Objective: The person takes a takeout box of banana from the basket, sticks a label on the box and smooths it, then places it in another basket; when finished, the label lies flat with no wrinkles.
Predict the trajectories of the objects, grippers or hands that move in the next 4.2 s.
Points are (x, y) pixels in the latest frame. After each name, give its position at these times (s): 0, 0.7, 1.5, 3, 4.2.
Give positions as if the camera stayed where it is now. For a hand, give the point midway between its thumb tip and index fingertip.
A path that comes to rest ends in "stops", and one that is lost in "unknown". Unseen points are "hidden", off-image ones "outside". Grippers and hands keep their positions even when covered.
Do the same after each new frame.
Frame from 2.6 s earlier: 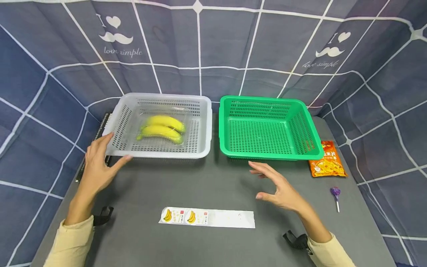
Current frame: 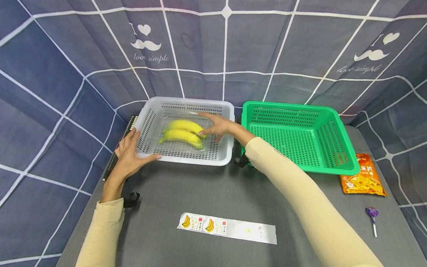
clear plastic takeout box of bananas: (183, 133) (183, 132) (192, 125) (243, 182) (245, 205)
right hand: (196, 123) (196, 121) (212, 110) (282, 170) (276, 196)

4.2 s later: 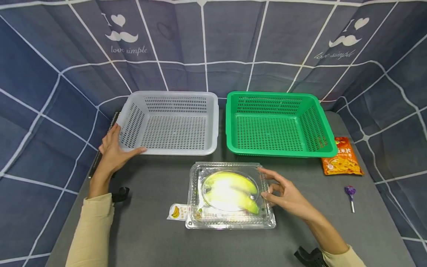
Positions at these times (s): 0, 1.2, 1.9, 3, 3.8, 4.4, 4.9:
white backing strip of banana labels: (215, 216) (215, 216) (215, 216) (206, 224) (209, 214) (222, 183) (221, 180)
banana label sticker: (238, 220) (238, 220) (238, 220) (231, 223) (231, 222) (243, 197) (238, 197)
left hand: (127, 136) (131, 137) (170, 201) (173, 224) (173, 204) (193, 158) (192, 148)
right hand: (260, 183) (252, 181) (252, 180) (252, 180) (255, 182) (234, 197) (230, 196)

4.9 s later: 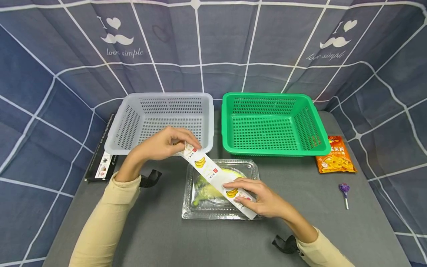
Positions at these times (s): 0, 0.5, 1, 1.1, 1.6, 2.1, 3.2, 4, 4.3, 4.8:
white backing strip of banana labels: (220, 180) (231, 159) (230, 157) (230, 157) (229, 156) (229, 155) (233, 146) (242, 152) stops
banana label sticker: (237, 197) (239, 170) (235, 166) (235, 166) (235, 165) (234, 165) (226, 158) (228, 184) (231, 182) (229, 180)
left hand: (189, 148) (204, 146) (221, 167) (221, 167) (222, 169) (222, 168) (207, 168) (214, 182) (217, 180) (217, 180)
right hand: (229, 195) (233, 164) (231, 158) (231, 158) (231, 158) (229, 159) (242, 148) (249, 148) stops

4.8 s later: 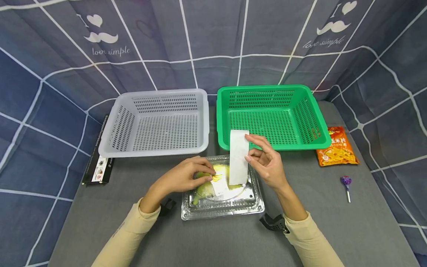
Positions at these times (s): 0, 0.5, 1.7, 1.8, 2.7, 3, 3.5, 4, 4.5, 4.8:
white backing strip of banana labels: (239, 153) (239, 153) (238, 155) (238, 156) (235, 197) (228, 193) (221, 192) (204, 204) (196, 227) (186, 229)
left hand: (212, 180) (212, 181) (211, 197) (209, 194) (205, 194) (202, 194) (194, 198) (183, 213) (175, 232) (166, 238)
right hand: (245, 149) (246, 149) (244, 150) (243, 152) (234, 190) (238, 185) (242, 181) (246, 178) (243, 181) (244, 183)

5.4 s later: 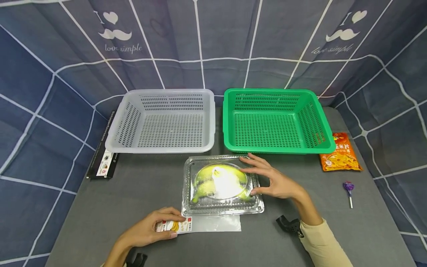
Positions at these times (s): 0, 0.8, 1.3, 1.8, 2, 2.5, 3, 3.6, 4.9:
clear plastic takeout box of bananas: (223, 185) hidden hidden (221, 185) (221, 185) (221, 184) (221, 185) (221, 184) (208, 190)
banana label sticker: (220, 179) hidden hidden (220, 180) (220, 180) (220, 180) (220, 181) (221, 181) (207, 186)
left hand: (178, 230) (178, 226) (168, 206) (188, 192) (189, 192) (190, 193) (189, 193) (189, 193) (170, 197)

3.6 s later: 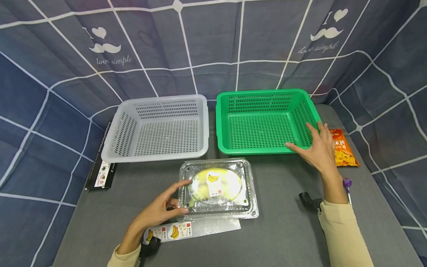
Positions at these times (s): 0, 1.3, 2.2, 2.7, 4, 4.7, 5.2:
clear plastic takeout box of bananas: (218, 188) (204, 194) (210, 153) (233, 118) (262, 119) stops
banana label sticker: (214, 184) (201, 189) (208, 145) (229, 110) (265, 112) stops
left hand: (186, 198) (166, 203) (166, 155) (198, 118) (243, 115) (244, 119) (243, 121)

